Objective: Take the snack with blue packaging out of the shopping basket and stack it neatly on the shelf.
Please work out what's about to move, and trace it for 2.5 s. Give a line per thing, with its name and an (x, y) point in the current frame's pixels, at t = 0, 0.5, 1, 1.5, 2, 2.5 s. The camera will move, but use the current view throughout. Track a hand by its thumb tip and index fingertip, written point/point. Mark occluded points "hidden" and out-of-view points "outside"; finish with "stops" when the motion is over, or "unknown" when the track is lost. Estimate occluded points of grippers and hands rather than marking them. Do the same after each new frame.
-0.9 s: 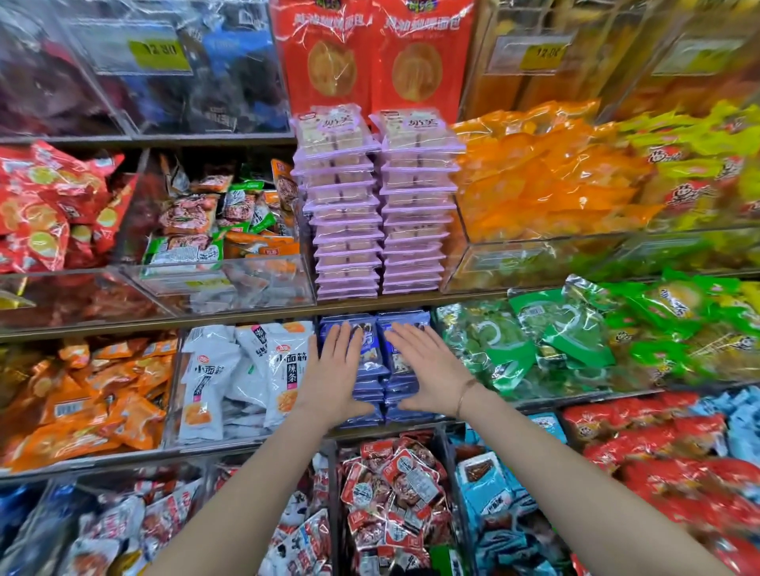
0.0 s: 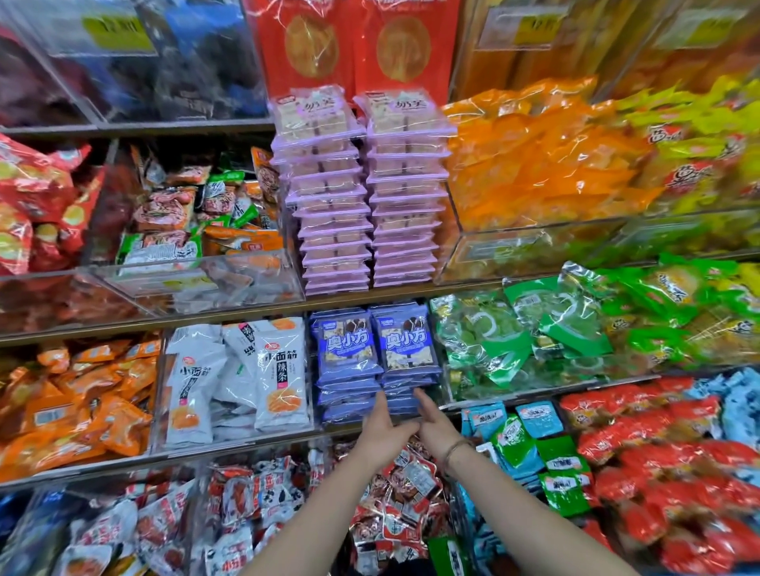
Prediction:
left hand: (418, 418)/(378, 387) (353, 419)/(348, 417) (336, 408)/(336, 405) (330, 370)/(325, 384) (358, 325)/(358, 310) (348, 182)/(336, 98)
right hand: (418, 426)/(414, 388) (418, 430)/(422, 411) (417, 406)/(419, 403) (422, 366)/(420, 370) (417, 351)/(418, 349) (375, 176)/(383, 95)

